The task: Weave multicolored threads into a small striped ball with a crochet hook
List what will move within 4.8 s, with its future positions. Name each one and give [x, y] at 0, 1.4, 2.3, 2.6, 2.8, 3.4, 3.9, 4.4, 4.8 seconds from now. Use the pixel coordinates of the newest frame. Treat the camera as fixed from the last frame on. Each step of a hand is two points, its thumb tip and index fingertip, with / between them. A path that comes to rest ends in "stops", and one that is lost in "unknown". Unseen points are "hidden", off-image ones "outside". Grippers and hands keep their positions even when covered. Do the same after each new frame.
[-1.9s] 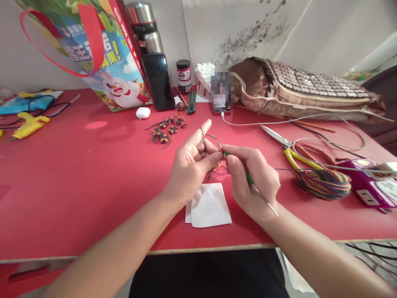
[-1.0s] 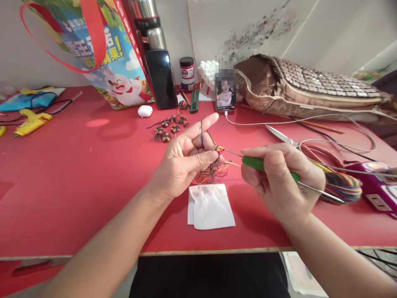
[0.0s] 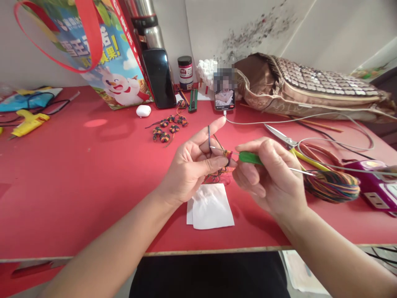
green-handled crochet hook: [257, 160] [250, 171] [256, 172] [260, 170] [262, 168] [260, 161] [264, 162] [274, 160] [276, 158]
small multicolored crochet piece with threads: [227, 156] [226, 152] [229, 155] [230, 153] [230, 152] [230, 151] [236, 174] [235, 173] [232, 169]
left hand: [236, 158]/[228, 122] [240, 155]/[212, 112] [236, 162]/[219, 115] [236, 160]/[223, 118] [240, 160]/[223, 119] [240, 160]/[218, 116] [245, 178]/[252, 133] [241, 174]/[249, 129] [237, 171]/[241, 126]
right hand: [263, 139]/[244, 151] [233, 157]/[226, 151] [231, 160]/[226, 152] [234, 156]/[228, 151] [239, 152]/[233, 150] [243, 150]/[235, 144] [272, 128]/[250, 171] [288, 126]/[259, 169] [276, 129]/[256, 162]

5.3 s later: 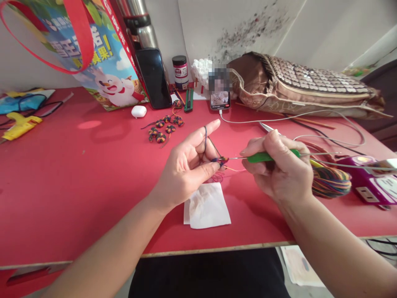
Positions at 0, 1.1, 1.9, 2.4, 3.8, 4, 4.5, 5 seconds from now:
green-handled crochet hook: [270, 156] [261, 169] [241, 175] [248, 160] [266, 161] [265, 160] stops
small multicolored crochet piece with threads: [221, 161] [221, 156] [217, 157] [217, 156] [215, 160] [215, 156] stops
left hand: [228, 162]/[228, 125] [226, 158]/[216, 116] [225, 157]/[210, 113] [220, 161]/[219, 120] [218, 161]/[220, 117] [218, 156]/[219, 114] [217, 153]/[219, 111] [214, 158]/[233, 114]
right hand: [266, 126]/[247, 160] [240, 157]/[229, 155] [227, 162]/[212, 154] [241, 150]/[223, 153] [254, 145]/[239, 156] [251, 145]/[237, 155] [249, 140]/[236, 154] [251, 142]/[240, 152]

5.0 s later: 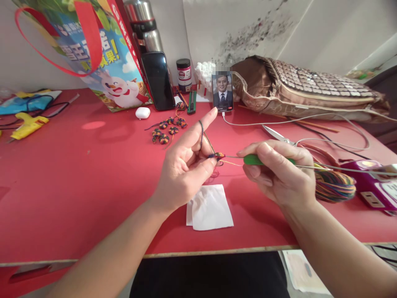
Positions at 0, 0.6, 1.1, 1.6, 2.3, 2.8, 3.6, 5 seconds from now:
green-handled crochet hook: [268, 161] [263, 162] [267, 165] [273, 163] [274, 168] [264, 181] [266, 163] [260, 176]
small multicolored crochet piece with threads: [218, 156] [220, 159] [225, 165] [224, 170] [221, 171] [216, 162] [220, 152] [214, 150]
left hand: [218, 160]/[238, 118] [225, 164]/[227, 119] [228, 169]/[233, 125] [224, 175]/[241, 129] [222, 176]/[246, 134] [217, 167]/[225, 128] [224, 154]/[219, 117] [216, 149]/[209, 115]
right hand: [256, 145]/[244, 155] [254, 146]/[237, 159] [260, 142]/[240, 161] [263, 143]/[249, 162] [255, 150]/[244, 164] [236, 167]/[232, 181] [258, 141]/[239, 154] [236, 164]/[223, 164]

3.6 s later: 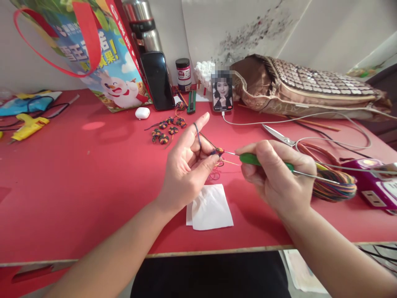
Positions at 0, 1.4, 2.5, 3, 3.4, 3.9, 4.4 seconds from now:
green-handled crochet hook: [265, 163] [259, 175] [251, 187] [267, 174] [271, 165] [272, 161] [260, 156]
small multicolored crochet piece with threads: [219, 151] [213, 150] [219, 154] [216, 154] [217, 163] [223, 163] [219, 151]
left hand: [223, 153]/[218, 117] [216, 149]/[208, 115] [224, 154]/[224, 112] [220, 156]/[227, 118] [217, 164]/[228, 123] [223, 162]/[227, 117] [221, 154]/[226, 112]
right hand: [257, 140]/[239, 154] [235, 164]/[222, 164] [228, 172]/[215, 160] [240, 161]/[228, 169] [251, 150]/[241, 160] [260, 144]/[249, 159] [259, 135]/[242, 146]

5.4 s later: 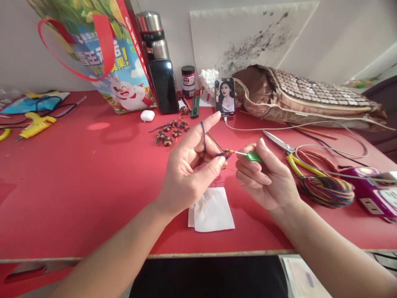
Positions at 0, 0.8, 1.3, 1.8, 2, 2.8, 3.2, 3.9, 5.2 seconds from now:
green-handled crochet hook: [256, 158] [254, 157] [259, 165] [253, 158] [257, 160] [259, 160] [260, 172] [260, 162] [254, 166]
small multicolored crochet piece with threads: [226, 154] [224, 153] [227, 162] [229, 155] [227, 156] [229, 155] [227, 166] [229, 155] [225, 160]
left hand: [228, 157]/[236, 118] [225, 154]/[228, 118] [230, 160]/[236, 124] [232, 156]/[232, 125] [229, 153]/[227, 123] [232, 155]/[225, 118] [240, 166]/[236, 121] [235, 156]/[222, 115] [238, 157]/[215, 116]
right hand: [254, 137]/[245, 153] [253, 139]/[240, 154] [250, 153]/[238, 158] [250, 141]/[235, 151] [247, 151]/[238, 153] [248, 152]/[243, 146] [246, 171]/[245, 168] [245, 153]/[244, 154] [246, 158]/[235, 159]

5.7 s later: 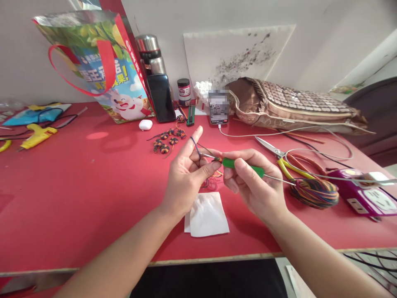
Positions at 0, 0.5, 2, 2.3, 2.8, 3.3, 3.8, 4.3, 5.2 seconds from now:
small multicolored crochet piece with threads: [218, 161] [218, 160] [221, 161] [219, 161] [216, 159] [215, 160] [211, 158] [206, 157] [204, 163]
left hand: [228, 161]/[205, 125] [224, 158]/[203, 127] [228, 159]/[195, 127] [223, 161]/[196, 126] [219, 158]/[196, 125] [217, 156]/[196, 126] [213, 156]/[196, 127] [211, 153]/[193, 120] [206, 160]/[201, 130]
right hand: [234, 159]/[226, 159] [234, 158]/[226, 156] [228, 168]/[224, 158] [238, 162]/[228, 157] [240, 161]/[231, 156] [238, 160]/[229, 158] [238, 160]/[229, 158] [239, 160]/[230, 158] [242, 163]/[234, 161]

